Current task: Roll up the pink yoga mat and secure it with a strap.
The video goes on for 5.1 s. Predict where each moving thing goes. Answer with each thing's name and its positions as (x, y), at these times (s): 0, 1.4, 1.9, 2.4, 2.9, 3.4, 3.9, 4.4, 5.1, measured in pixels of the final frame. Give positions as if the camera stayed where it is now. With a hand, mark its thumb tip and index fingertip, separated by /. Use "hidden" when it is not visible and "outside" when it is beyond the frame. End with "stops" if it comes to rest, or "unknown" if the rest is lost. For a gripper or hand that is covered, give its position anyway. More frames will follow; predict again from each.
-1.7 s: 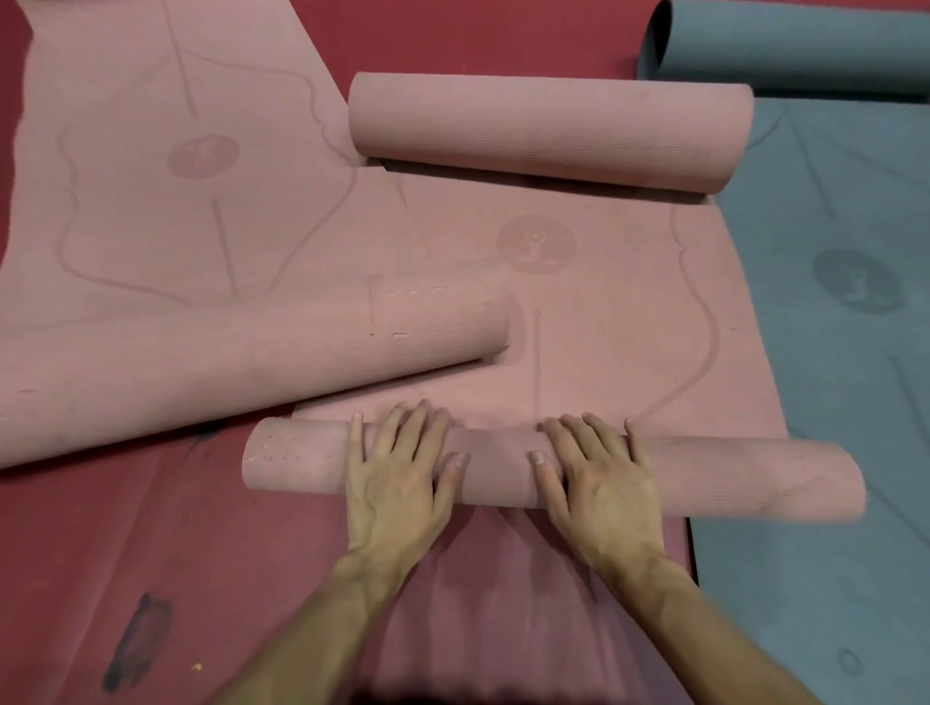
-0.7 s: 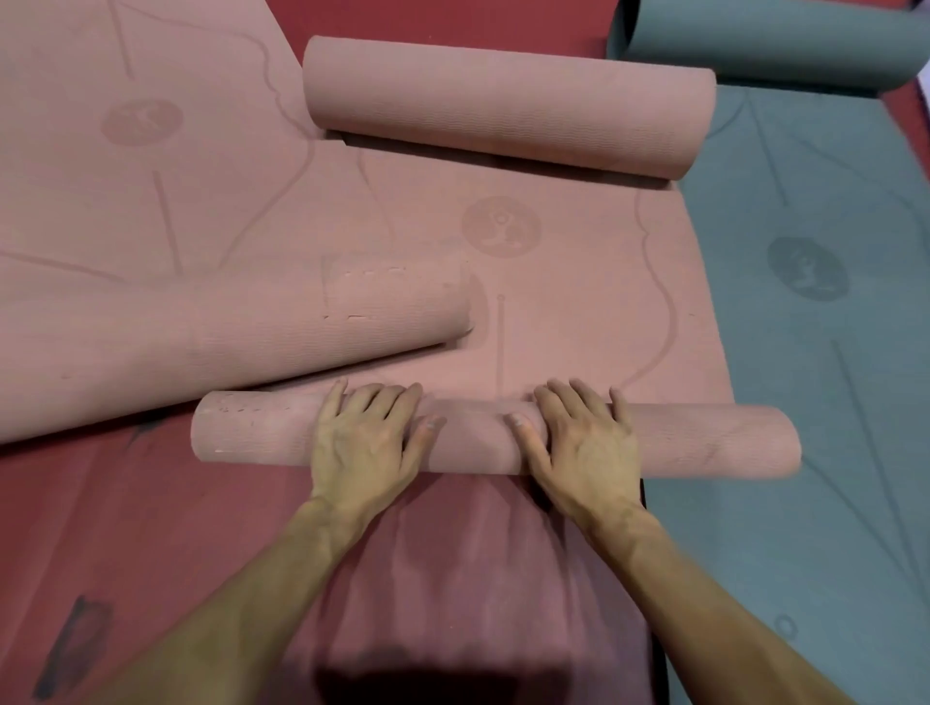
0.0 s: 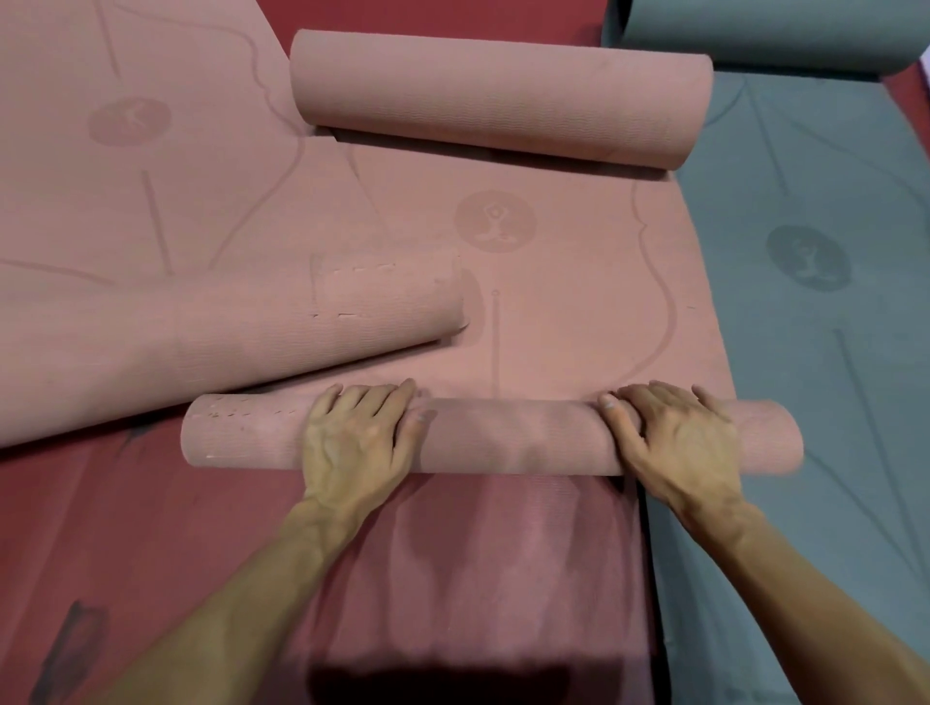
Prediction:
pink yoga mat: (513, 320) (515, 321) (512, 325) (517, 381) (519, 385) (523, 395) (523, 390) (525, 383) (525, 372)
left hand: (414, 397)/(403, 381) (423, 481)/(410, 376) (409, 467)/(422, 384) (418, 556)/(424, 452) (425, 556)/(420, 461) (426, 555)/(430, 469) (438, 528)/(409, 454) (434, 502)/(408, 441) (406, 458)/(384, 419)
right hand: (611, 401)/(621, 413) (497, 479)/(509, 387) (508, 463)/(504, 393) (488, 559)/(502, 459) (488, 557)/(501, 460) (503, 560)/(500, 479) (484, 530)/(513, 464) (493, 508)/(525, 456) (493, 457)/(535, 460)

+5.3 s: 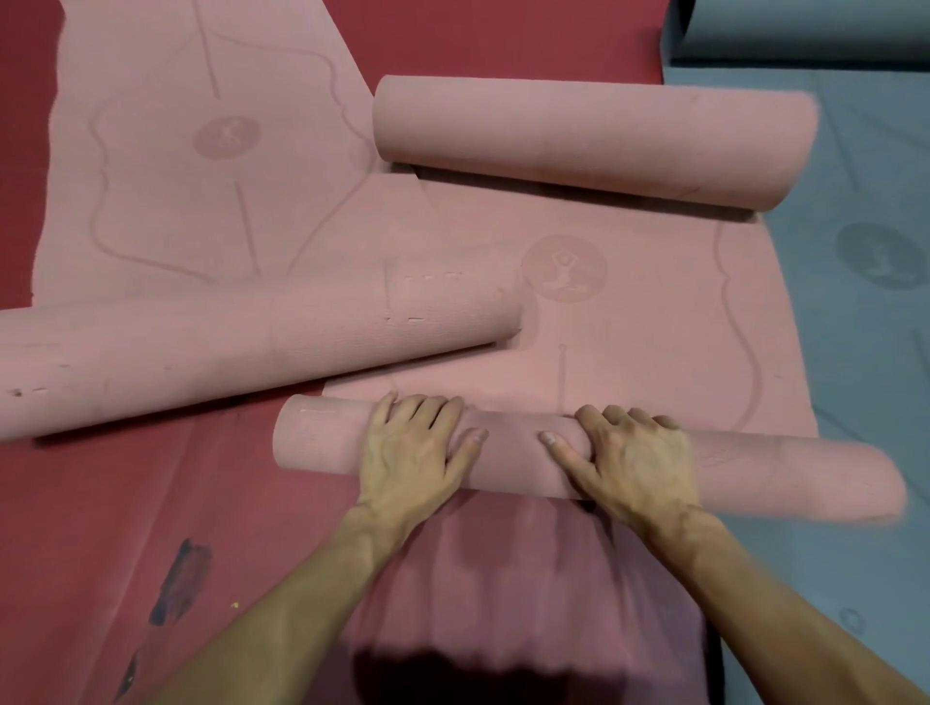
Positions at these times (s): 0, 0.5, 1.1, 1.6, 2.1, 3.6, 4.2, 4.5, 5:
pink yoga mat: (584, 355) (581, 350) (578, 336) (581, 332) (579, 330) (585, 383) (587, 385) (589, 378) (589, 369)
left hand: (472, 425)/(452, 401) (474, 414)/(457, 371) (499, 409)/(478, 366) (502, 401)/(478, 361) (503, 442)/(486, 384) (481, 517)/(487, 462) (513, 494)/(498, 444) (512, 454)/(494, 419) (506, 440)/(490, 412)
right hand: (551, 433)/(595, 446) (561, 437)/(594, 402) (572, 424)/(602, 384) (559, 437)/(586, 383) (555, 441)/(574, 389) (585, 525)/(588, 462) (567, 508)/(587, 445) (580, 469)/(590, 430) (575, 452)/(592, 414)

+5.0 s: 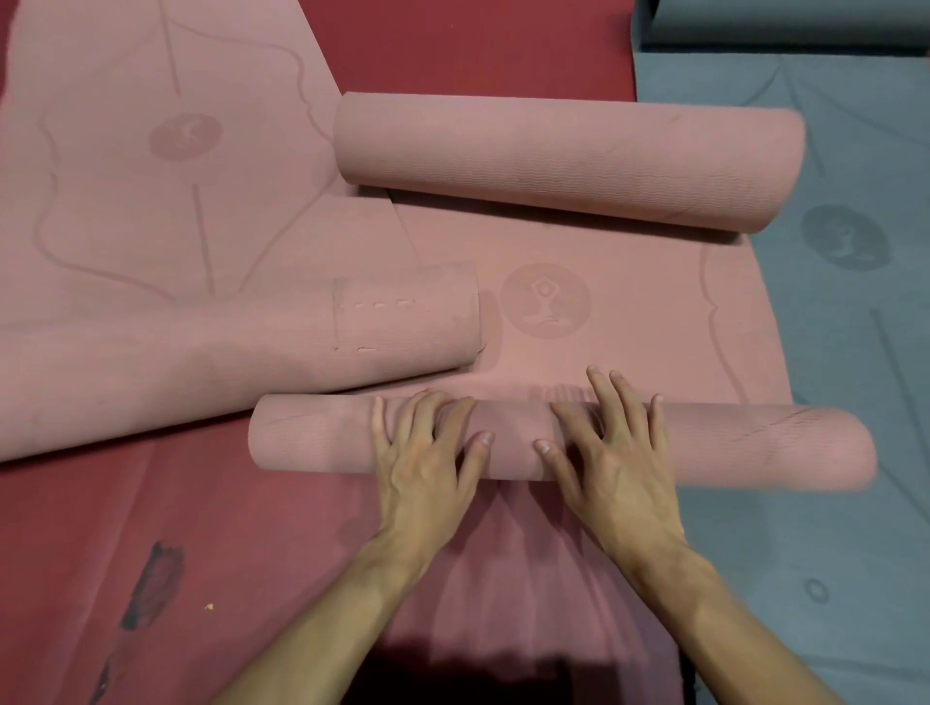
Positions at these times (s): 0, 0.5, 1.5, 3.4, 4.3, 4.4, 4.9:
pink yoga mat: (559, 356) (559, 352) (564, 342) (549, 336) (564, 367) (571, 381) (574, 383)
pink yoga mat with scuffed end: (186, 231) (186, 231) (168, 228) (148, 248) stops
left hand: (479, 430)/(463, 402) (487, 435)/(463, 401) (471, 452)/(450, 403) (471, 434)/(449, 393) (450, 496)/(475, 432) (457, 516)/(481, 449) (510, 521)/(490, 441)
right hand: (547, 439)/(564, 401) (513, 461)/(545, 400) (458, 359)/(474, 336) (522, 477)/(547, 400) (604, 513)/(615, 453) (609, 537)/(619, 473) (589, 540)/(623, 460)

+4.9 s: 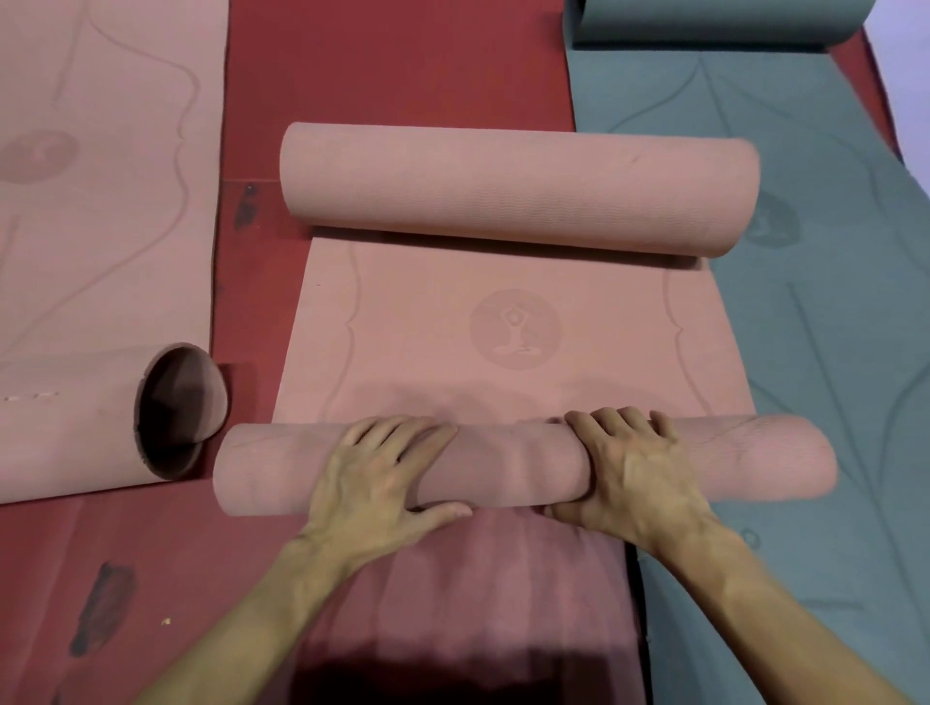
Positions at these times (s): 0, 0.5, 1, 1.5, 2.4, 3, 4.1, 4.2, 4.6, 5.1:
pink yoga mat: (520, 365) (519, 354) (520, 348) (512, 339) (517, 318) (519, 307) (517, 297) stops
left hand: (466, 501)/(444, 428) (451, 429)/(442, 399) (442, 428)/(427, 394) (462, 435)/(448, 388) (455, 401)/(444, 363) (457, 385)/(448, 349) (460, 382)/(442, 338) stops
right hand: (541, 512)/(571, 435) (531, 487)/(556, 415) (533, 455)/(560, 402) (524, 433)/(546, 389) (528, 393)/(543, 362) (525, 365)/(538, 350) (509, 368)/(531, 332) stops

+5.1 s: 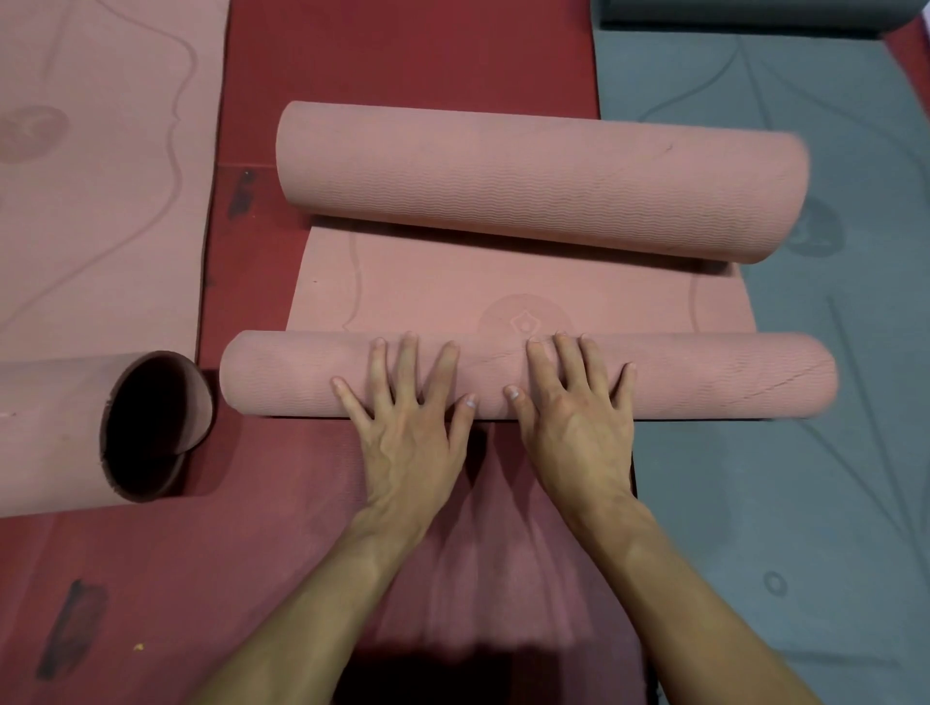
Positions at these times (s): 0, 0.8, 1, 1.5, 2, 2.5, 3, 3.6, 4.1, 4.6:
pink yoga mat: (529, 308) (530, 305) (526, 303) (524, 301) (523, 299) (525, 299) (530, 293) stops
left hand: (465, 397)/(445, 350) (461, 389)/(448, 340) (460, 382)/(444, 330) (458, 378)/(441, 332) (460, 367)/(443, 322) (459, 371)/(444, 327) (485, 371)/(451, 316) (480, 355)/(457, 307) stops
right hand: (515, 385)/(541, 342) (514, 385)/(531, 342) (512, 375)/(527, 333) (511, 370)/(528, 328) (501, 373)/(524, 322) (499, 384)/(522, 326) (488, 368)/(514, 308) (493, 383)/(509, 297) (510, 379)/(512, 297) (512, 376)/(512, 325)

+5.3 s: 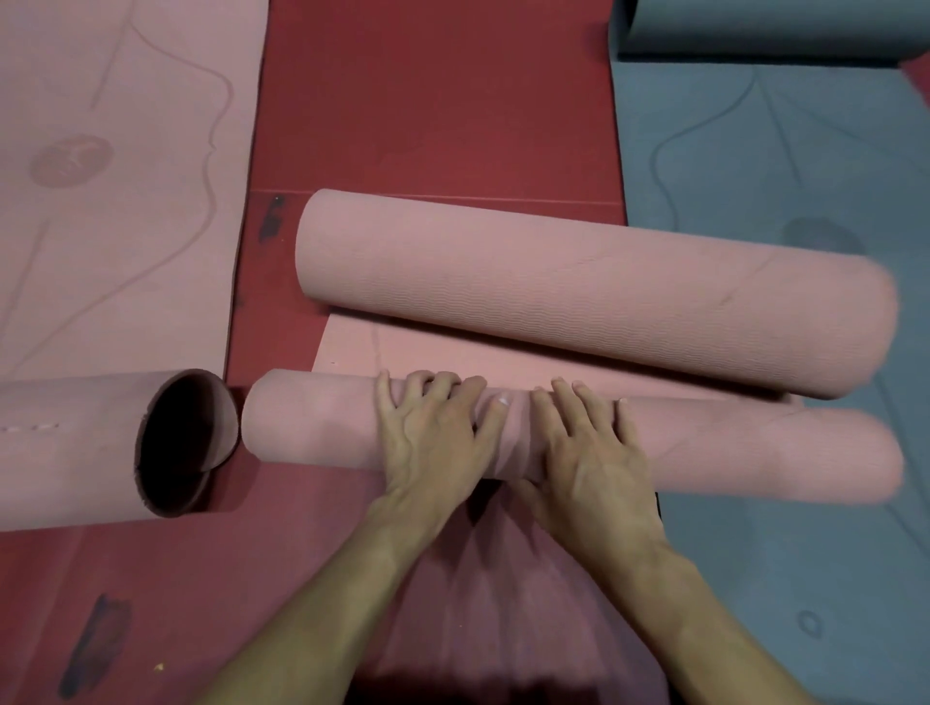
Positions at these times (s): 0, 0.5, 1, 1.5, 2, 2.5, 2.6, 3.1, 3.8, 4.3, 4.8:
pink yoga mat: (568, 368) (566, 357) (564, 354) (560, 346) (558, 340) (558, 341) (559, 339) (558, 337) (563, 397) (576, 424) (571, 412)
left hand: (494, 398)/(478, 393) (497, 421)/(470, 379) (498, 394)/(471, 365) (498, 404)/(470, 363) (503, 387)/(472, 347) (508, 401)/(480, 358) (508, 396)/(480, 354) (504, 397)/(480, 355) (514, 467)/(487, 428) (517, 473)/(495, 461) (517, 436)/(490, 438)
right hand: (519, 496)/(551, 408) (499, 446)/(538, 362) (509, 434)/(559, 363) (512, 423)/(560, 353) (500, 425)/(536, 347) (510, 419)/(537, 360) (509, 421)/(536, 357) (505, 420)/(537, 343) (550, 521)/(553, 447) (530, 549)/(544, 423) (513, 517)/(543, 411)

